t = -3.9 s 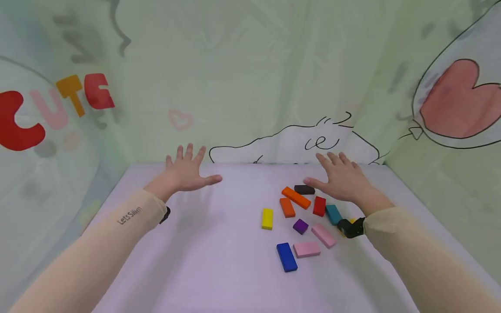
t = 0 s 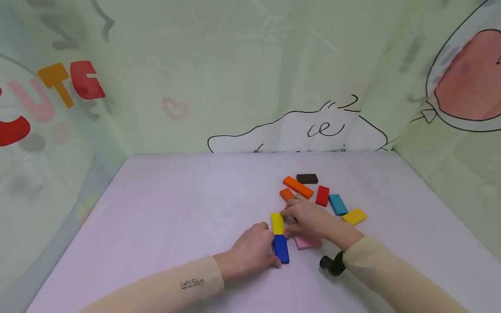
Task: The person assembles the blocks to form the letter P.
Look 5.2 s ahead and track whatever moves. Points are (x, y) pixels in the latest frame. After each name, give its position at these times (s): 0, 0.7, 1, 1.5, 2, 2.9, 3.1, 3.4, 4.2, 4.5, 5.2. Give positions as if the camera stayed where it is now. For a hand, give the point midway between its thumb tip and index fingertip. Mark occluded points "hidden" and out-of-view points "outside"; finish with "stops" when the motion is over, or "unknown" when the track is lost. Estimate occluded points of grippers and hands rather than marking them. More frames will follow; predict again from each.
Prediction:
blue block: (281, 249) (241, 252) (220, 255) (198, 262) (183, 268) (176, 270) stops
bright yellow block: (277, 223) (241, 225) (222, 230) (200, 234) (187, 240) (179, 241) stops
left hand: (287, 256) (246, 258) (228, 261) (207, 261) (192, 267) (185, 269) (185, 269) (185, 269) (189, 251) stops
right hand: (293, 226) (258, 227) (240, 230) (219, 236) (207, 242) (199, 243) (199, 242) (198, 241) (209, 236) (215, 235) (260, 204)

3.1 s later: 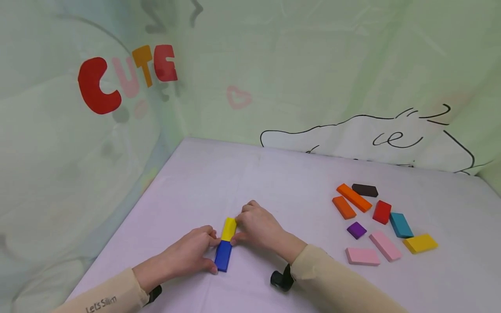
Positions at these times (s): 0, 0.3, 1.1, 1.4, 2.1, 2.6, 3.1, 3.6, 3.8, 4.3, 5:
long orange block: (354, 197) (354, 197) (354, 197) (354, 197) (354, 197) (354, 197) (352, 198) (345, 192) (340, 188) (338, 188) (325, 183)
left hand: (231, 256) (231, 256) (236, 240) (238, 241) stops
right hand: (246, 233) (245, 232) (256, 229) (262, 230) (311, 208) (360, 197) (365, 198) (356, 192) (352, 189) (352, 188) (338, 183)

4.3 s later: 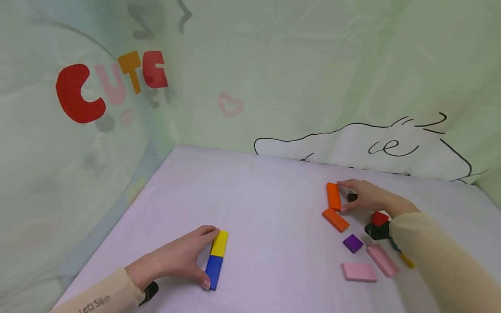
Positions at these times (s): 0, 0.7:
long orange block: (333, 197) (320, 191)
right hand: (348, 197) (334, 192)

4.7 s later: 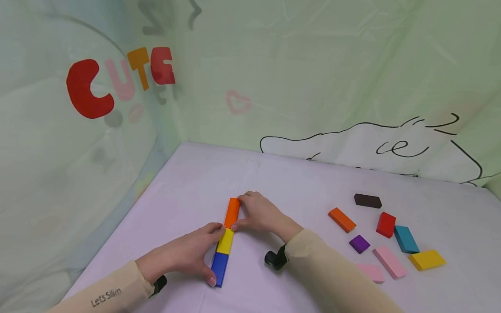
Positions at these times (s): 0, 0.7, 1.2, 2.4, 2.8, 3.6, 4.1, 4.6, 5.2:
left hand: (235, 254) (236, 252) (237, 219) unknown
right hand: (247, 213) (247, 213) (247, 214) (246, 215) (246, 214) (249, 211) (312, 200) (353, 216) (352, 219)

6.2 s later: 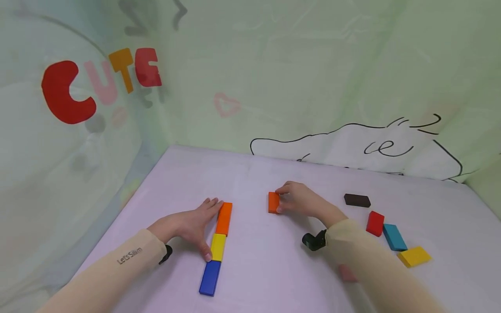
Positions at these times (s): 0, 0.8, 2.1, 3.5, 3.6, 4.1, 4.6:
short orange block: (274, 203) (247, 195) (230, 192) stops
right hand: (288, 202) (263, 195) (246, 193) stops

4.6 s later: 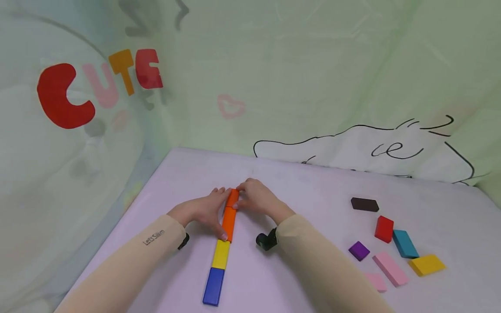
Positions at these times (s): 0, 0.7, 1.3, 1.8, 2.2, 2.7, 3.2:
dark brown block: (365, 204) (365, 204) (365, 204) (365, 204) (364, 203) (353, 202) (351, 202)
right hand: (247, 198) (247, 198) (275, 191) (366, 192) (378, 211) (367, 204) (368, 205)

